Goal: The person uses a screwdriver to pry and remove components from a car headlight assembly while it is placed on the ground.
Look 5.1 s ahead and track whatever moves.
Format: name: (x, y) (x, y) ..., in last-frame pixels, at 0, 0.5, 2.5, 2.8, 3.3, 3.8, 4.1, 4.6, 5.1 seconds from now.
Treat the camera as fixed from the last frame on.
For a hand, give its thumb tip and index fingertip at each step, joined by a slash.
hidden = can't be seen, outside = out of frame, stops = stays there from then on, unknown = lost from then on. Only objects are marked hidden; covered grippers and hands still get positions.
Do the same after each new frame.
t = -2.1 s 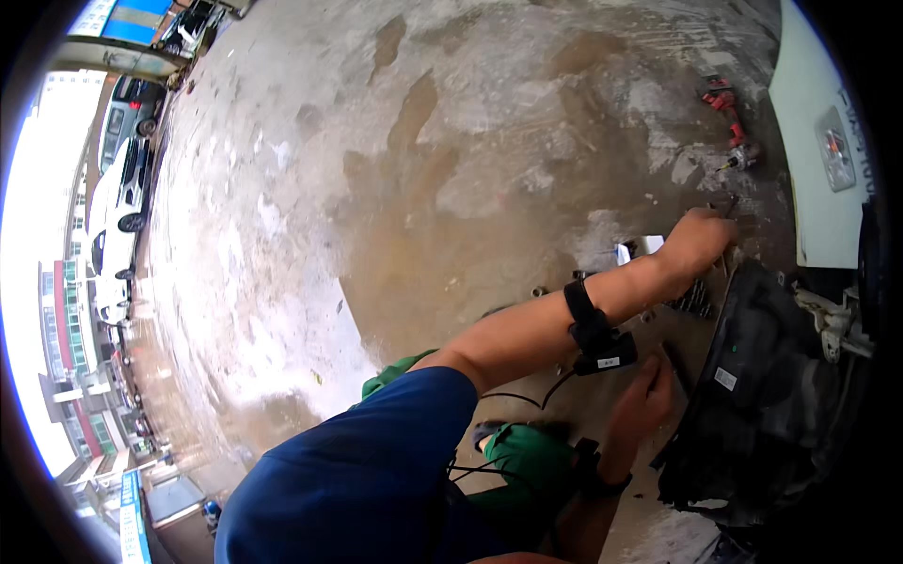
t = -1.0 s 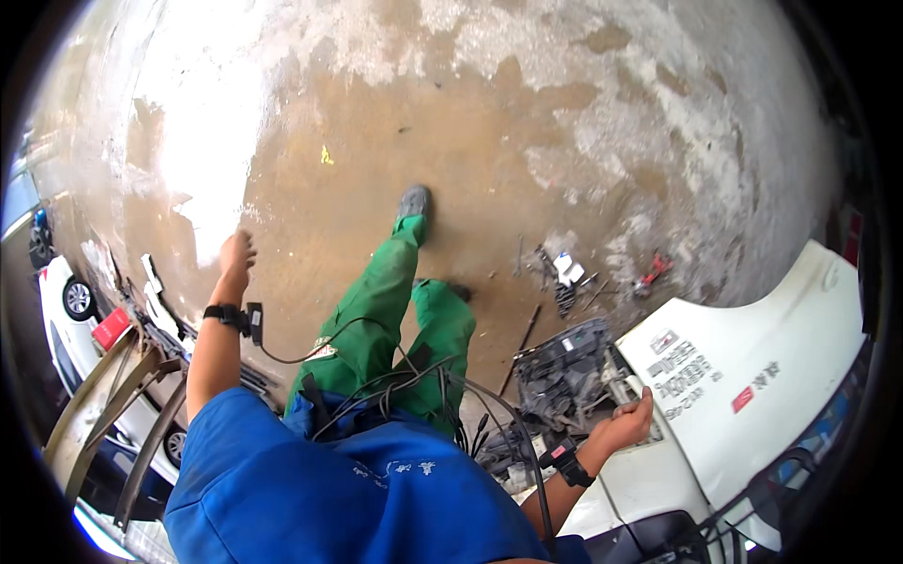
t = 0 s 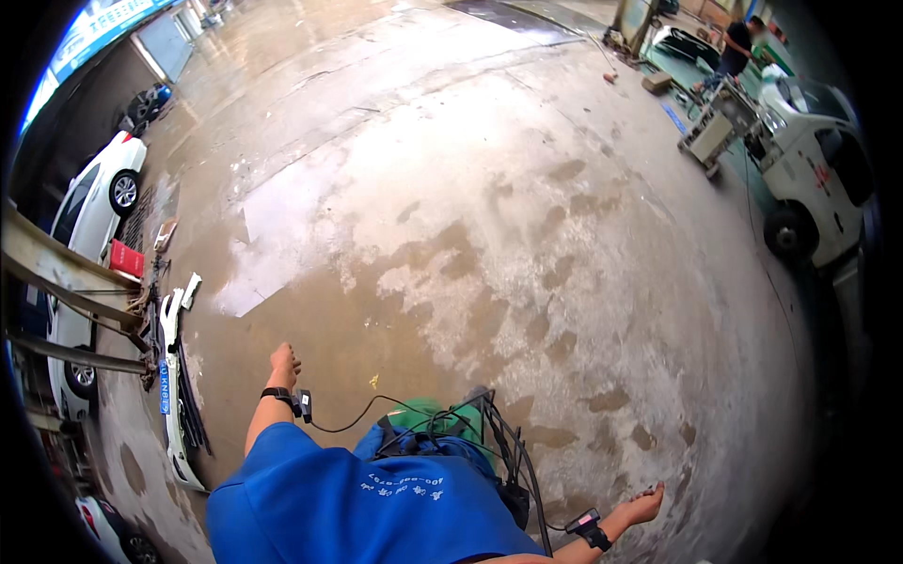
left hand: (285, 352)/(289, 358) (306, 364)/(314, 372) (535, 73)/(535, 75) (531, 89)/(530, 89) (595, 43)/(594, 48) (606, 49)/(605, 54) (610, 52)/(609, 56) (635, 50)/(636, 51) (622, 49)/(622, 54)
right hand: (671, 478)/(669, 471) (721, 351)/(718, 346) (736, 163)/(735, 165) (733, 122)/(731, 124) (729, 127)/(729, 129) (742, 127)/(741, 130) (742, 121)/(741, 123) (741, 105)/(741, 109) (741, 98)/(741, 100)

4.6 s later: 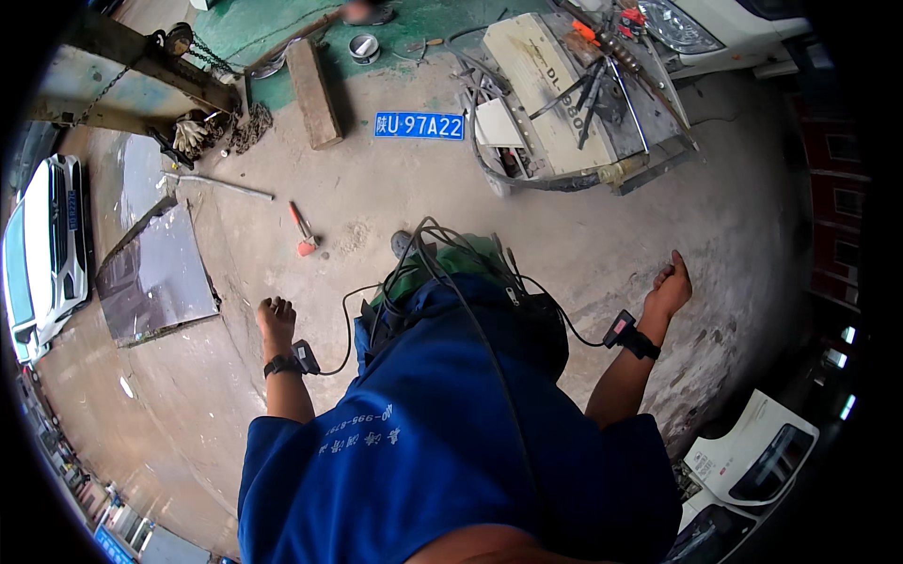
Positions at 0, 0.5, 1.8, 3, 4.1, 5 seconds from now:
left hand: (270, 295)/(275, 296) (274, 330)/(285, 329) (232, 130)/(235, 136) (301, 103)/(301, 114) (229, 182)/(230, 189) (214, 159)/(218, 162)
right hand: (678, 260)/(673, 252) (639, 129)/(633, 127) (584, 343)/(586, 333) (473, 453)/(478, 446) (570, 366)/(573, 358) (576, 71)/(569, 73)

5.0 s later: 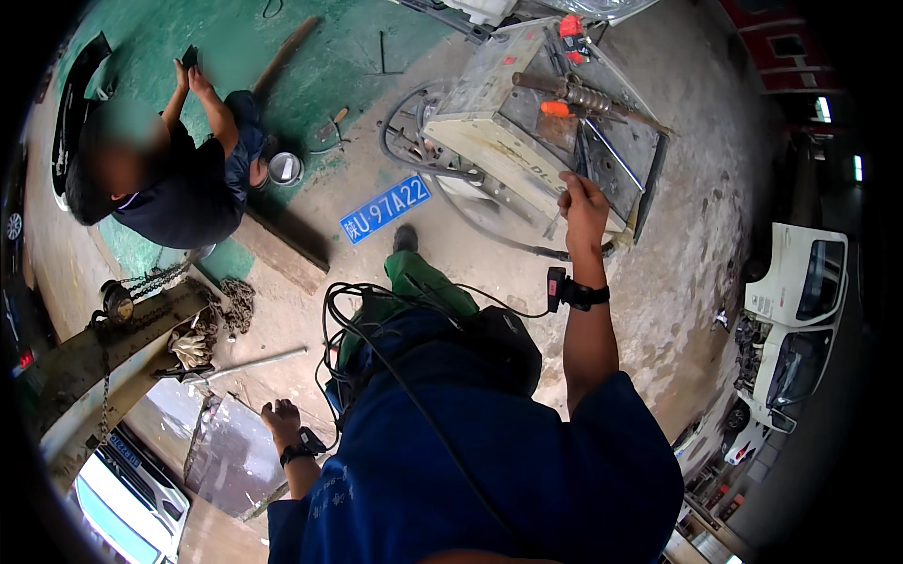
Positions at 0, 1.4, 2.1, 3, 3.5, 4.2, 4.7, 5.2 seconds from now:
flathead screwdriver with dark handle: hidden hidden hidden hidden hidden (258, 12) (275, 26) (279, 30)
left hand: (264, 398)/(272, 399) (224, 225)/(229, 227) (214, 211)/(216, 211) (211, 233)/(215, 234) (226, 284)/(231, 286) (239, 299)/(235, 300) (290, 182)/(291, 177) (285, 167)/(293, 165)
right hand: (566, 174)/(556, 174) (504, 117)/(505, 119) (510, 126)/(512, 130) (511, 124)/(515, 127) (508, 119)/(513, 123) (312, 14)/(319, 13) (283, 52)/(289, 43) (290, 55)/(294, 50)

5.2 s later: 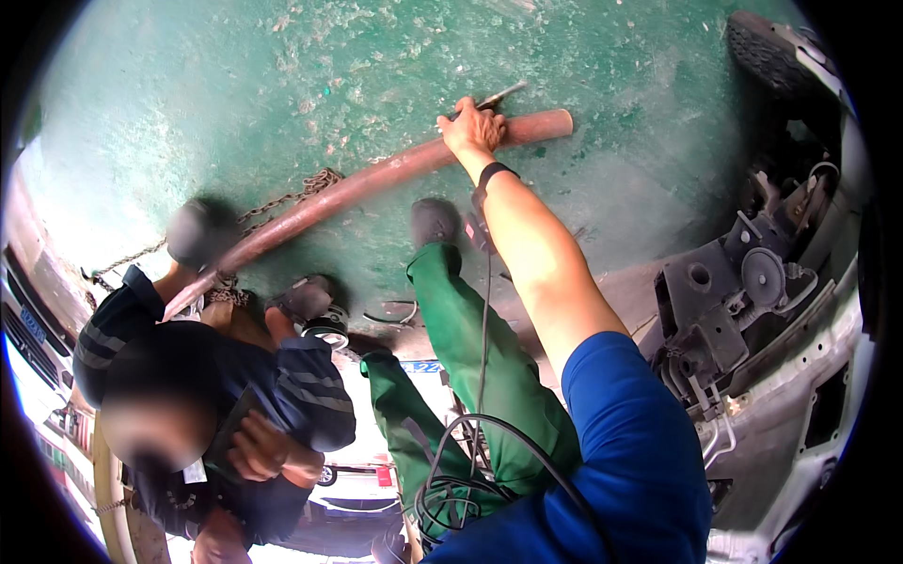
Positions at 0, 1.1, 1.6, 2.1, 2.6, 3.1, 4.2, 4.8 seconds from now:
flathead screwdriver with dark handle: (490, 100) outside outside outside outside outside outside (343, 551)
left hand: (382, 533)/(388, 533) outside outside outside outside outside (404, 538)/(403, 535) (421, 491)/(421, 485)
right hand: (449, 121)/(465, 110) outside outside outside outside outside outside/(353, 563) (340, 538)/(341, 538)

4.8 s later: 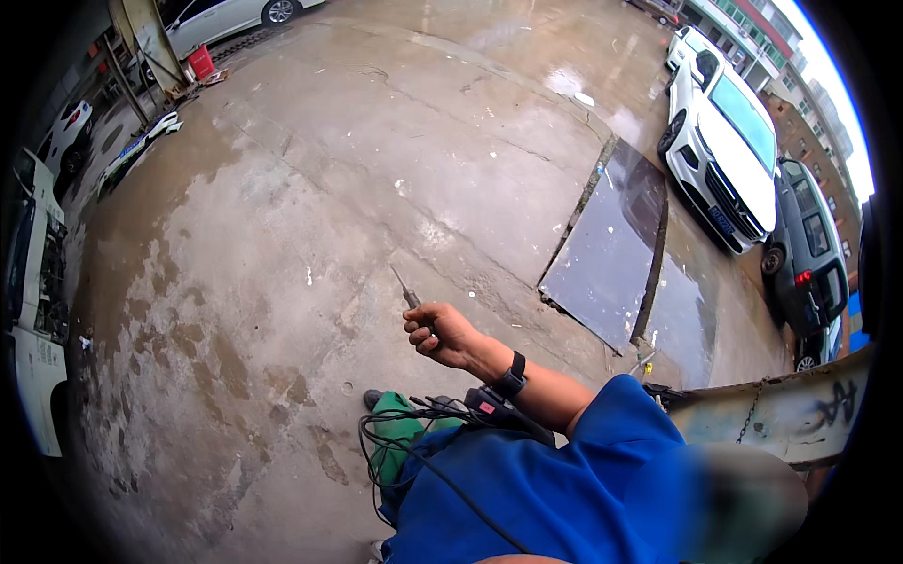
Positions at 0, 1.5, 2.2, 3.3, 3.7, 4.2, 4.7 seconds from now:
flathead screwdriver with dark handle: (409, 296) (165, 152) (169, 112) (107, 140) (86, 162) (68, 186) (60, 202)
left hand: (364, 542)/(367, 541) (187, 371)/(193, 377) (136, 316)/(139, 315) (100, 293)/(101, 291) (112, 289)/(111, 283) (101, 290)/(99, 286) (74, 303)/(75, 299)
right hand: (411, 315)/(412, 319) (182, 138)/(183, 140) (170, 114)/(172, 116) (107, 143)/(109, 144) (87, 162)/(87, 165) (70, 184)/(71, 186) (61, 202)/(62, 204)

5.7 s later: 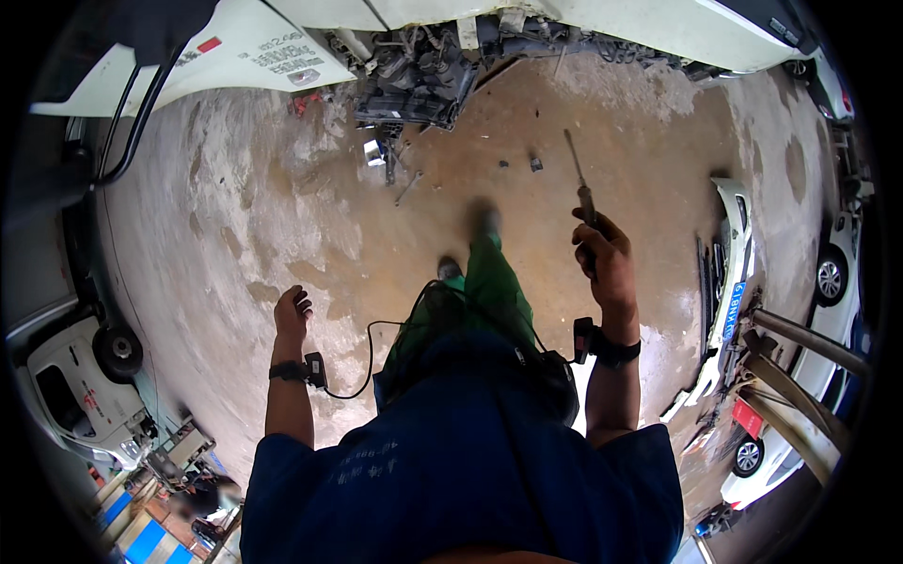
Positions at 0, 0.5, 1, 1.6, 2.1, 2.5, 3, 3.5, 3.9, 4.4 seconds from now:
flathead screwdriver with dark handle: (584, 195) (479, 111) (428, 83) (425, 75) (419, 79) stops
left hand: (295, 286)/(300, 285) (358, 178)/(360, 182) (403, 134)/(414, 139) (398, 119)/(410, 115) stops
right hand: (580, 229)/(571, 215) (475, 116)/(476, 116) (436, 101)/(439, 96) (430, 89)/(435, 82) (425, 92)/(426, 87) (412, 91)/(408, 90) stops

